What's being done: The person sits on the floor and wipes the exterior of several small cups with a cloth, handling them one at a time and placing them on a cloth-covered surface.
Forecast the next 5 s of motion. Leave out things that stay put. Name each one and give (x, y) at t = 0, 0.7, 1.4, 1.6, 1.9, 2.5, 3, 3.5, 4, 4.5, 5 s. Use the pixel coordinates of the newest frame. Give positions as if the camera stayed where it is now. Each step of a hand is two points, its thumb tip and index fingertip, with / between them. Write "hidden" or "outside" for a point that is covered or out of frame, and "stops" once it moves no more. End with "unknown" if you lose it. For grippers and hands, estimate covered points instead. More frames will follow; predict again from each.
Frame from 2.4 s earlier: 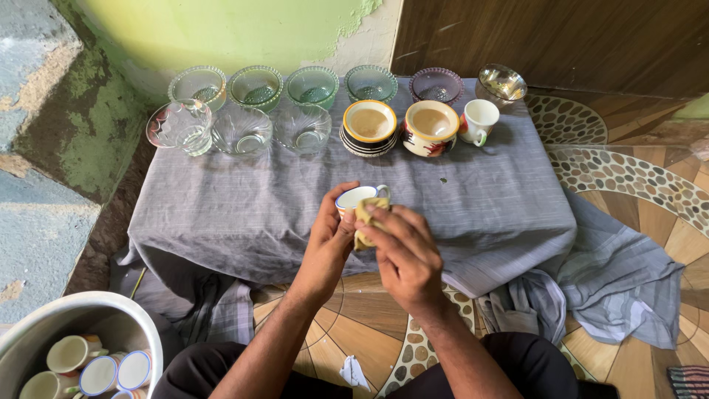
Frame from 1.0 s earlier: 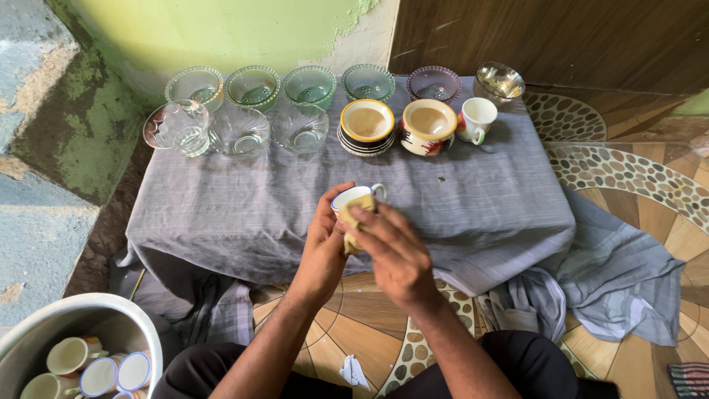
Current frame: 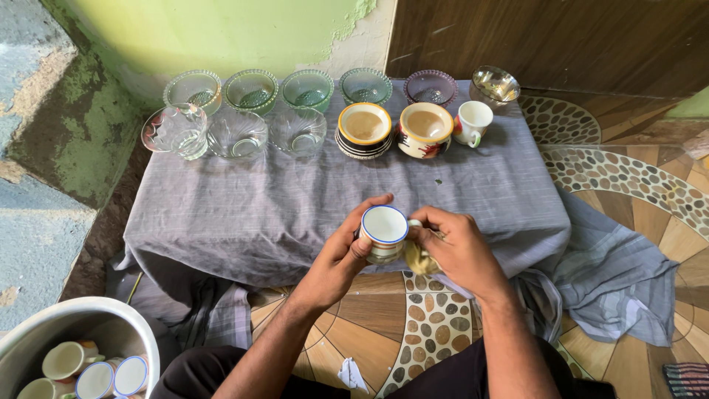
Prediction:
white cup with blue rim and orange stripes: (383, 233) (525, 116) (510, 122) stops
small yellow wiping cloth: (421, 256) (520, 153) (510, 159) (510, 160) (514, 168) (466, 193) (442, 214) (442, 215) (442, 219) (432, 210) (364, 232)
cream cup with red and yellow fruit print: (67, 360) (67, 360) (67, 360) (67, 360) (67, 360) hidden hidden (70, 337) (115, 270) (351, 227) (349, 228)
left hand: (370, 238)/(384, 204) (322, 195)/(335, 178) (318, 195)/(333, 180) (316, 194)/(334, 181) (316, 192)/(327, 176) (95, 271)/(76, 284) (106, 338)/(82, 343) (73, 334)/(48, 340) (119, 292)/(116, 284) (340, 238)/(333, 233) (346, 240)/(348, 234)
right hand: (408, 229)/(405, 233) (537, 126)/(538, 135) (518, 136)/(527, 139) (515, 142)/(531, 138) (520, 146)/(532, 142) (484, 162)/(470, 171) (455, 184)/(443, 187) (456, 187)/(443, 190) (456, 192)/(441, 195) (455, 195)/(436, 184) (385, 256)/(372, 237)

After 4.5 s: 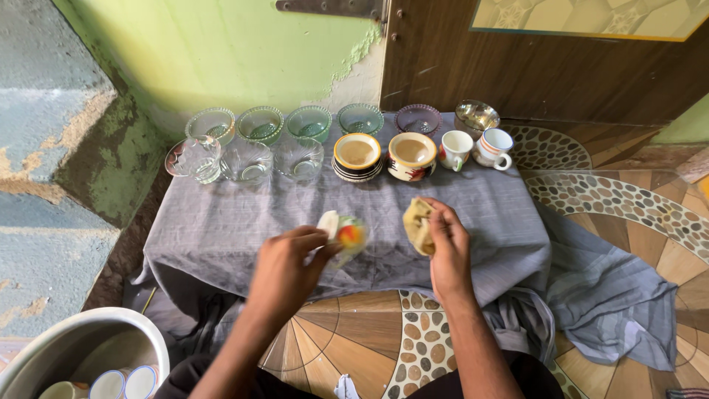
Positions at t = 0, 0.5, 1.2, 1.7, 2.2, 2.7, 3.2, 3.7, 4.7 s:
small yellow wiping cloth: (418, 225) (355, 244) (355, 242) (357, 239) (422, 197) (417, 204) (411, 212) (366, 228) (357, 240)
cream cup with red and yellow fruit print: (341, 236) (341, 239) (333, 247) (330, 254) (405, 214) (402, 219) (395, 219) (347, 225) (332, 224)
left hand: (333, 249)/(328, 244) (341, 252)/(344, 248) (333, 243)/(339, 232) (313, 249)/(330, 216) (135, 394)/(110, 364) unknown
right hand: (437, 211)/(421, 202) (375, 265)/(362, 248) (366, 256)/(357, 239) (339, 279)/(354, 229) (414, 229)/(419, 195) (408, 231)/(413, 198) (391, 234)/(401, 200) (362, 257)/(360, 232) (363, 256)/(350, 238)

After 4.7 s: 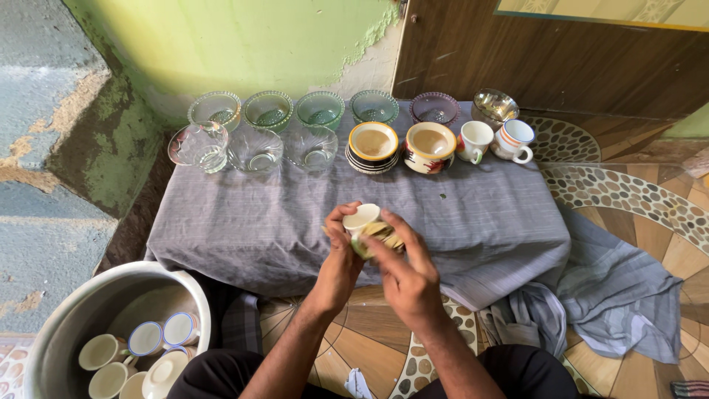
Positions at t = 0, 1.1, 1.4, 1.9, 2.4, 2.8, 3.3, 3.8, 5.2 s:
small yellow wiping cloth: (379, 237) (399, 231) (404, 225) (396, 231) (398, 249) (403, 244) (411, 238) (416, 252) (412, 253)
cream cup with red and yellow fruit print: (362, 224) (375, 236) (379, 241) (371, 243) (370, 244) (370, 243) (375, 241) (375, 238) (381, 242)
left hand: (328, 229)/(358, 210) (376, 245)/(368, 210) (382, 252)/(371, 217) (387, 255)/(374, 222) (383, 254)/(368, 223) (383, 255)/(367, 223) (383, 253)/(365, 228) (375, 246)/(364, 226) (369, 246)/(372, 236)
right hand: (384, 255)/(372, 236) (410, 244)/(392, 227) (418, 241)/(397, 223) (406, 248)/(392, 236) (389, 248)/(389, 240) (386, 252)/(386, 244) (407, 240)/(409, 230) (407, 244)/(407, 237) (404, 246)/(403, 237)

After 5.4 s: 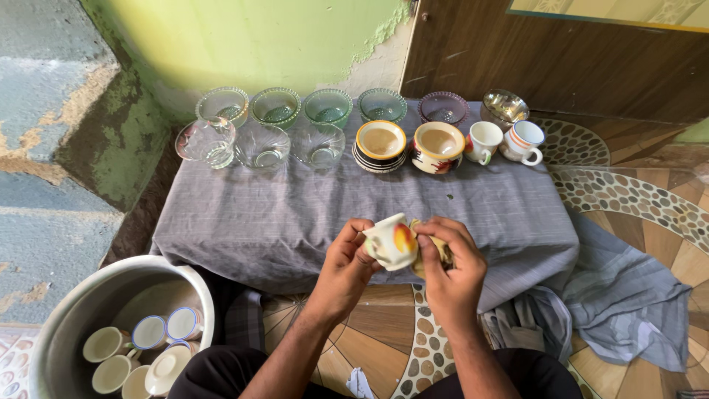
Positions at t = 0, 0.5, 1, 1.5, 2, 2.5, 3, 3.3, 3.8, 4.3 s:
small yellow wiping cloth: (430, 249) (418, 262) (405, 257) (418, 232) (405, 237) (410, 236) (400, 240) (412, 238) (390, 250) (408, 235)
cream cup with red and yellow fruit print: (391, 243) (377, 252) (369, 237) (381, 234) (374, 227) (385, 226) (390, 220) (401, 222) (386, 216) (379, 222)
left hand: (371, 243)/(378, 236) (358, 243)/(381, 242) (351, 237)/(364, 224) (368, 234)/(387, 235) (356, 235)/(373, 227) (374, 242)/(390, 233) (374, 244)/(398, 236) (355, 241)/(402, 229) (333, 231)/(387, 218) (354, 238)/(377, 227)
right hand: (420, 238)/(418, 229) (419, 253)/(418, 247) (415, 258)/(407, 237) (418, 243)/(427, 213) (407, 245)/(413, 234) (414, 250)/(416, 228) (405, 256)/(396, 239) (416, 250)/(410, 231) (399, 254)/(396, 240) (410, 244)/(410, 228)

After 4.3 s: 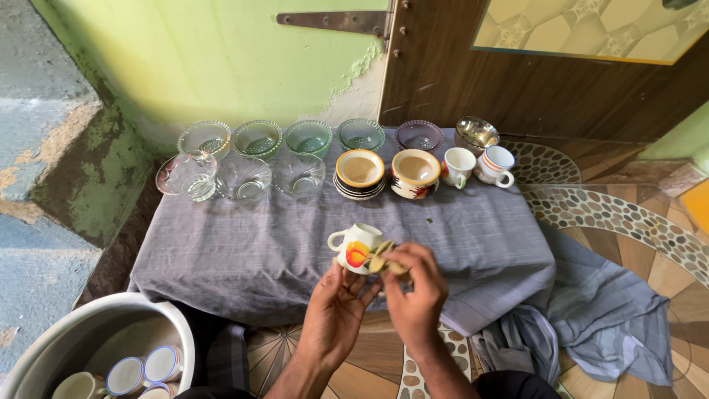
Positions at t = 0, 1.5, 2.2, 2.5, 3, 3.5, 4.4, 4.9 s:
small yellow wiping cloth: (385, 259) (400, 260) (389, 259) (387, 272) (393, 252) (390, 277) (394, 268) (393, 266)
cream cup with red and yellow fruit print: (358, 247) (373, 280) (378, 285) (365, 273) (377, 283) (361, 272) (366, 278) (359, 269)
left hand: (333, 264)/(356, 252) (349, 264)/(370, 270) (354, 265)/(370, 276) (345, 261)/(363, 268) (356, 267)/(369, 275) (343, 261)/(360, 268) (344, 258)/(357, 257) (348, 269)/(358, 249)
right hand: (388, 268)/(387, 253) (402, 268)/(395, 252) (404, 271)/(393, 269) (402, 280)/(389, 277) (401, 271)/(388, 250) (394, 280)/(384, 264) (391, 274)/(384, 261) (388, 271)/(388, 257)

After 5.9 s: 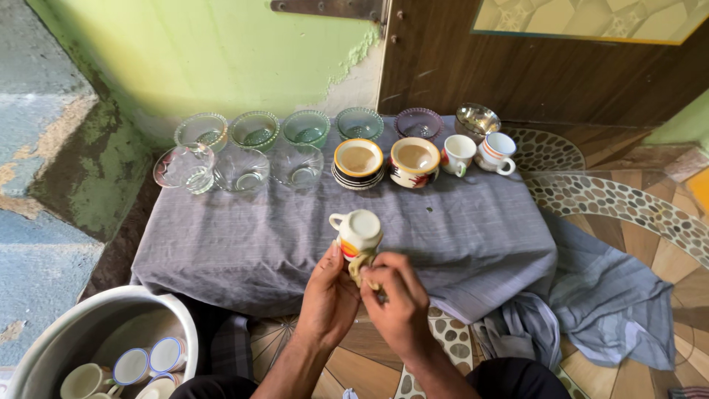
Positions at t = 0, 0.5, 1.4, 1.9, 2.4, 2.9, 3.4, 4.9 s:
small yellow wiping cloth: (364, 269) (395, 253) (404, 256) (379, 256) (410, 251) (391, 258) (397, 269) (396, 281)
cream cup with red and yellow fruit print: (359, 235) (368, 238) (387, 235) (383, 232) (386, 240) (375, 258) (381, 278) (355, 263)
left hand: (334, 247)/(358, 237) (346, 252)/(367, 242) (352, 271)/(383, 240) (361, 283)/(378, 241) (372, 288)/(372, 244) (365, 267)/(368, 257) (363, 269)/(376, 272) (333, 253)/(351, 264)
right hand: (366, 274)/(373, 268) (392, 260)/(399, 249) (398, 260)/(404, 242) (382, 268)/(383, 246) (402, 259)/(404, 241) (400, 266)/(396, 254) (394, 267)/(393, 253) (394, 279)/(387, 268)

